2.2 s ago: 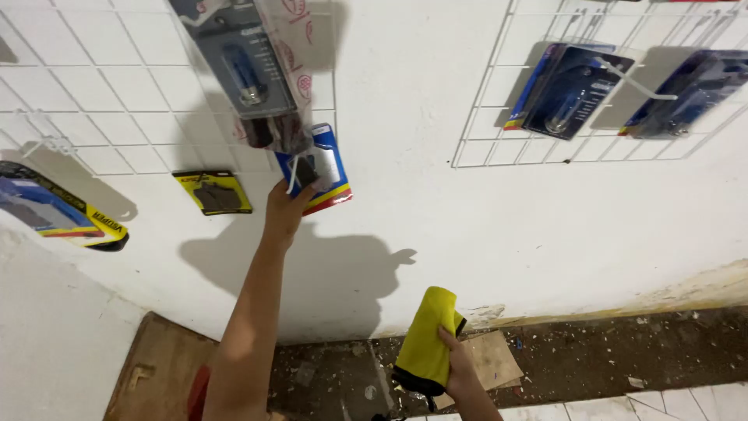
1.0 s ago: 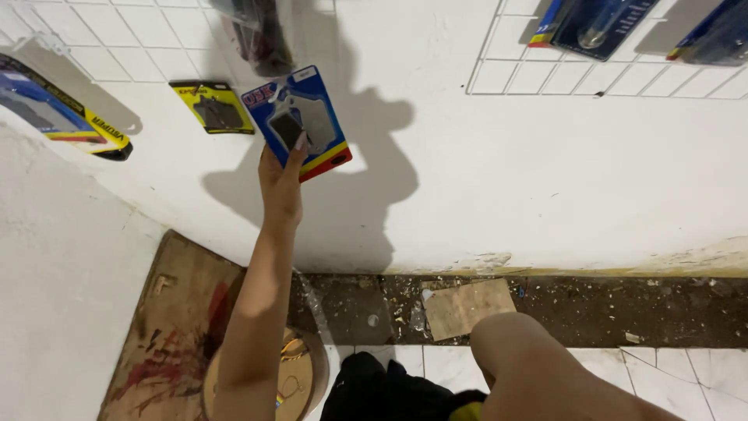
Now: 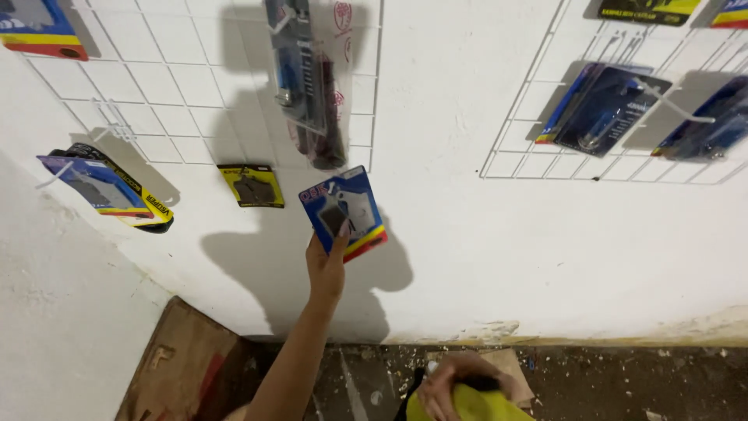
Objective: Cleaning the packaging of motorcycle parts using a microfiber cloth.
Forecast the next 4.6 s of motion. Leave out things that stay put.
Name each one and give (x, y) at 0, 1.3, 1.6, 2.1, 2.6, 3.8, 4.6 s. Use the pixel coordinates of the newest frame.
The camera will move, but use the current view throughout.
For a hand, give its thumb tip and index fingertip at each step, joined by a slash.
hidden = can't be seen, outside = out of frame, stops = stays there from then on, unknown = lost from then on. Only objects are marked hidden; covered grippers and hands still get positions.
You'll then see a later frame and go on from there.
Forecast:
blue brake pad package: (344, 215) (350, 321) (350, 348) (350, 318) (362, 322) (397, 339) (411, 316)
yellow microfiber cloth: (470, 402) (441, 311) (358, 324) (353, 348) (360, 345) (376, 332) (407, 352)
left hand: (344, 232)/(344, 221) (324, 324)/(356, 304) (363, 362)/(358, 327) (321, 332)/(357, 309) (334, 338)/(366, 313) (430, 372)/(389, 317) (419, 389)/(416, 354)
right hand: (515, 395)/(450, 408) (430, 338)/(445, 305) (354, 357)/(357, 320) (347, 386)/(351, 346) (357, 390)/(357, 355) (398, 360)/(389, 346) (433, 335)/(403, 299)

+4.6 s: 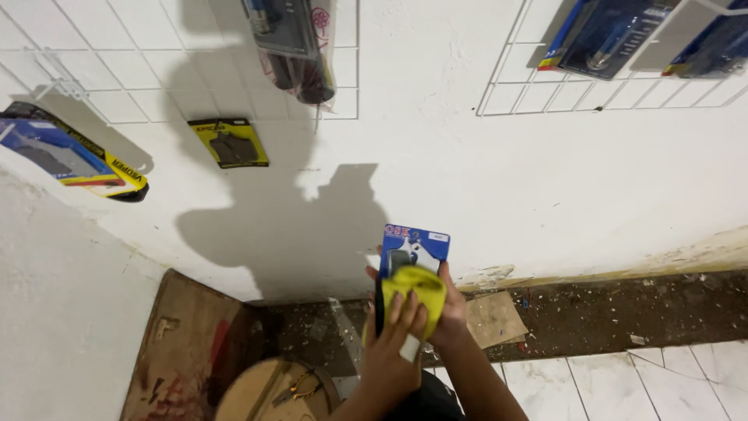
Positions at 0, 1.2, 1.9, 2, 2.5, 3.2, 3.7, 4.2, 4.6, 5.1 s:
blue brake pad package: (414, 267) (402, 278) (407, 270) (408, 265) (391, 276) (402, 272) (417, 259) (409, 266) stops
yellow microfiber cloth: (410, 303) (372, 283) (372, 275) (389, 293) (406, 299) (405, 303) (397, 301) (406, 302) (395, 298) (398, 287)
left hand: (423, 337)/(419, 303) (388, 313)/(382, 281) (385, 313)/(383, 279) (396, 324)/(397, 292) (414, 335)/(424, 301) (410, 341)/(426, 309) (409, 333)/(411, 304) (404, 343)/(419, 306) (399, 339)/(412, 300) (405, 322)/(414, 289)
right hand: (437, 284)/(405, 250) (432, 268)/(395, 270) (437, 262)/(398, 258) (438, 260)/(399, 253) (427, 274)/(394, 283) (443, 258)/(381, 262) (444, 262)/(426, 246) (444, 268)/(403, 261) (446, 258)/(403, 240) (431, 267)/(416, 247)

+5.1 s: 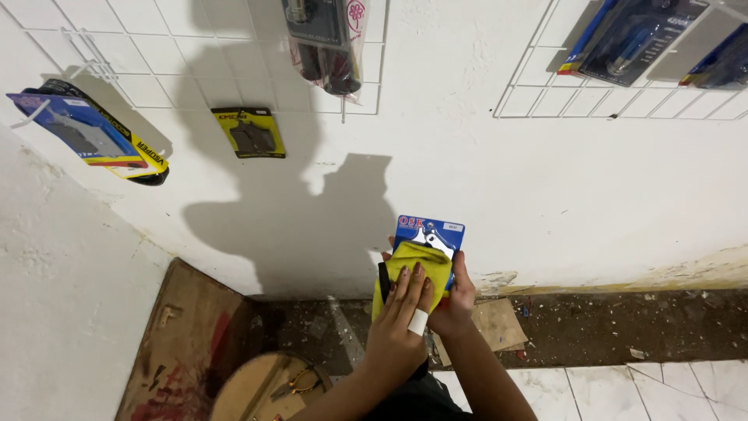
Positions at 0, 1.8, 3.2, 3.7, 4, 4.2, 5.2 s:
blue brake pad package: (425, 260) (406, 261) (403, 258) (401, 264) (405, 256) (401, 268) (383, 273)
yellow microfiber cloth: (413, 281) (408, 295) (390, 273) (378, 267) (388, 285) (367, 258) (392, 271)
left hand: (417, 316)/(429, 284) (416, 325)/(425, 295) (393, 307)/(399, 275) (389, 305)/(393, 271) (395, 315)/(399, 287) (381, 291)/(377, 259) (407, 294)/(410, 267)
right hand: (447, 263)/(433, 243) (437, 244)/(381, 248) (437, 249)/(403, 250) (426, 260)/(408, 249) (439, 243)/(400, 236) (433, 257)/(398, 257) (427, 273)/(388, 279)

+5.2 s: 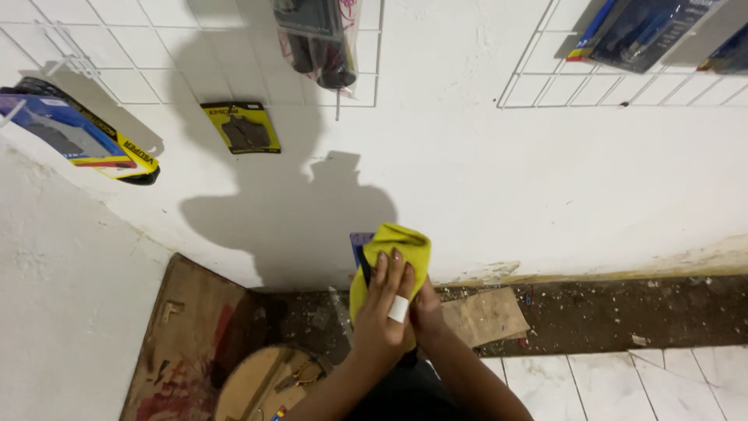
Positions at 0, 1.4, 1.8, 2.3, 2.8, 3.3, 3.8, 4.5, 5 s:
blue brake pad package: (381, 271) (408, 274) (414, 257) (401, 263) (393, 264) (397, 275) (412, 274) (417, 285) (411, 287)
yellow microfiber cloth: (390, 270) (371, 256) (383, 275) (392, 284) (398, 280) (381, 268) (387, 274) (384, 264) (394, 265)
left hand: (407, 293)/(409, 267) (382, 290)/(382, 253) (394, 314)/(397, 280) (399, 315)/(404, 285) (406, 311)/(412, 284) (393, 302)/(397, 270) (398, 308)/(401, 281) (397, 302)/(401, 267) (407, 300)/(414, 266)
right hand: (427, 271)/(386, 277) (417, 275)/(405, 257) (442, 257)/(409, 246) (433, 264)/(390, 257) (439, 266)/(392, 263) (460, 278)/(392, 254) (430, 290)/(408, 289) (416, 304)/(425, 283) (420, 288)/(400, 271)

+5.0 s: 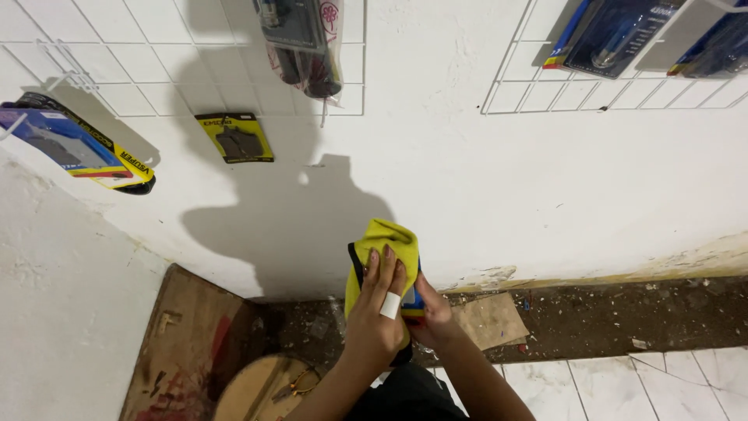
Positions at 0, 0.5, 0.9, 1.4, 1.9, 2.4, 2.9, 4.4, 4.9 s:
blue brake pad package: (400, 285) (404, 273) (417, 256) (432, 251) (429, 251) (433, 254) (428, 265) (432, 274) (431, 272)
yellow microfiber cloth: (383, 264) (378, 255) (390, 247) (404, 243) (399, 242) (396, 245) (411, 247) (418, 241) (422, 240)
left hand: (396, 299)/(402, 265) (396, 288)/(396, 257) (398, 286)/(409, 247) (420, 277)/(422, 243) (408, 286)/(417, 247) (404, 282)/(410, 249) (427, 279)/(430, 248) (428, 273)/(434, 245) (425, 274)/(436, 244)
right hand: (409, 286)/(389, 270) (402, 296)/(404, 272) (439, 250)/(418, 241) (420, 279)/(444, 228) (442, 257)/(433, 234) (458, 246)/(430, 235) (458, 254)/(424, 258) (487, 264)/(424, 250) (482, 257)/(430, 251)

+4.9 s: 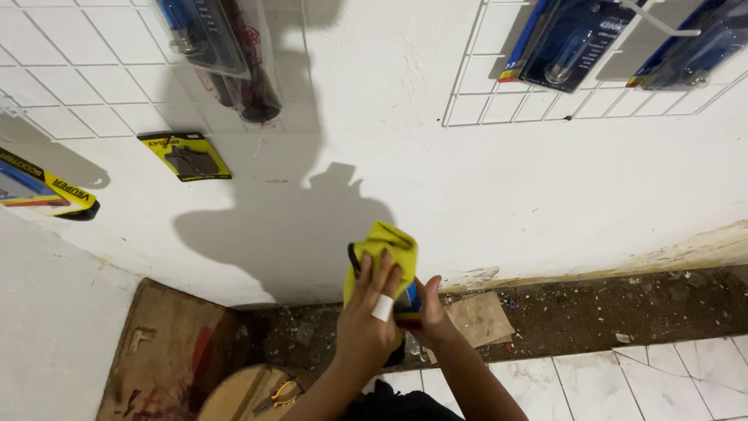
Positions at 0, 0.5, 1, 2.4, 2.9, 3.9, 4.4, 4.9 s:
blue brake pad package: (397, 292) (402, 295) (404, 284) (398, 273) (399, 274) (405, 280) (404, 276) (401, 273)
yellow microfiber cloth: (382, 264) (383, 276) (391, 291) (401, 297) (394, 291) (379, 283) (386, 292) (399, 299)
left hand: (387, 299)/(396, 268) (389, 310)/(400, 278) (393, 327)/(404, 295) (404, 336)/(421, 300) (397, 330)/(415, 293) (383, 324)/(394, 291) (384, 336)/(401, 298) (394, 342)/(416, 301)
right hand: (446, 277)/(398, 270) (439, 283)/(392, 270) (439, 270)/(405, 279) (429, 285)/(388, 267) (431, 273)/(400, 276) (410, 297)/(421, 260) (439, 265)/(405, 263) (436, 265)/(398, 262)

